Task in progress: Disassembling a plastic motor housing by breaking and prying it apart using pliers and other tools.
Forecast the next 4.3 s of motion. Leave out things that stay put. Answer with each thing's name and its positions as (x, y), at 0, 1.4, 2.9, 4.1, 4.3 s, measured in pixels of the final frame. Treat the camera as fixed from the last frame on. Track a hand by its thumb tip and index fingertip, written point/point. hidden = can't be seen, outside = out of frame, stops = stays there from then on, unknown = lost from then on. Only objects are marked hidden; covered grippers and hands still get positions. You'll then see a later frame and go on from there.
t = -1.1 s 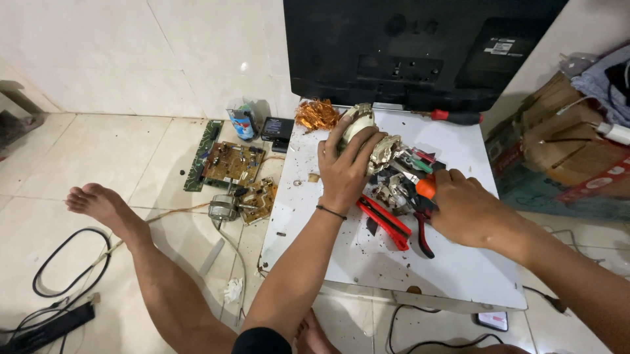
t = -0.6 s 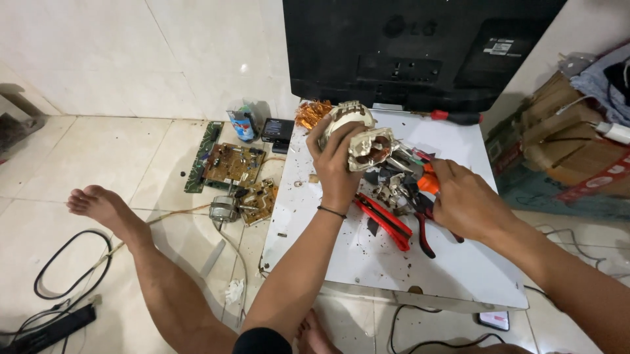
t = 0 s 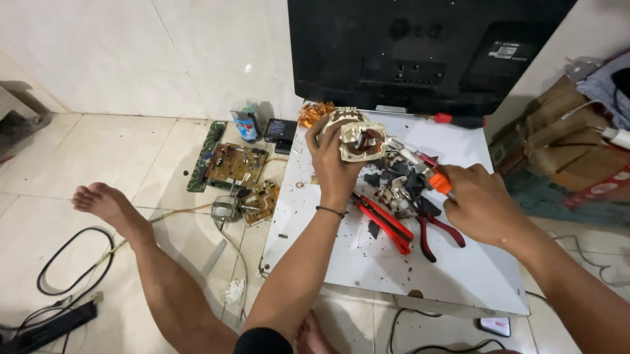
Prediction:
cream plastic motor housing with copper coil: (355, 136) (366, 139) (365, 144) (378, 150) (377, 147)
orange-handled pliers: (435, 177) (421, 176) (429, 160) (454, 171) (454, 171)
left hand: (374, 149)/(352, 126) (368, 136)/(377, 129) (380, 153)/(355, 134) (379, 174)/(379, 143) (382, 168)/(376, 139)
right hand: (455, 203)/(443, 174) (443, 194)/(440, 171) (424, 169)/(439, 152) (393, 176)/(391, 167) (394, 173)/(393, 161)

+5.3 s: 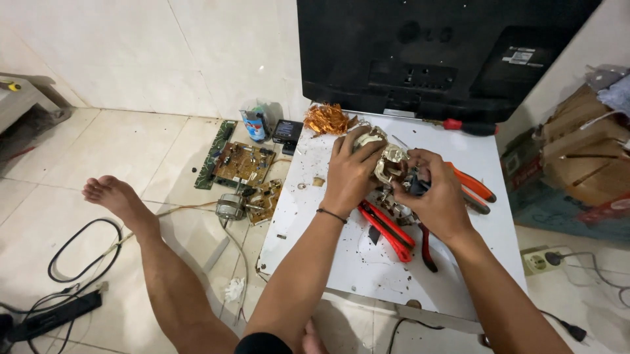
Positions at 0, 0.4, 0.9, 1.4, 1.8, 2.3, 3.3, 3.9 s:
left hand: (383, 179)/(385, 148) (385, 174)/(388, 146) (384, 169)/(382, 147) (385, 188)/(383, 156) (396, 182)/(387, 150) (389, 177)/(381, 148) (399, 179)/(384, 159) (388, 179)/(385, 155)
right hand: (393, 187)/(410, 155) (392, 183)/(411, 152) (387, 182)/(403, 154) (396, 181)/(401, 173) (400, 173)/(404, 171) (395, 173)/(404, 158) (419, 171)/(417, 168) (400, 192)/(399, 177)

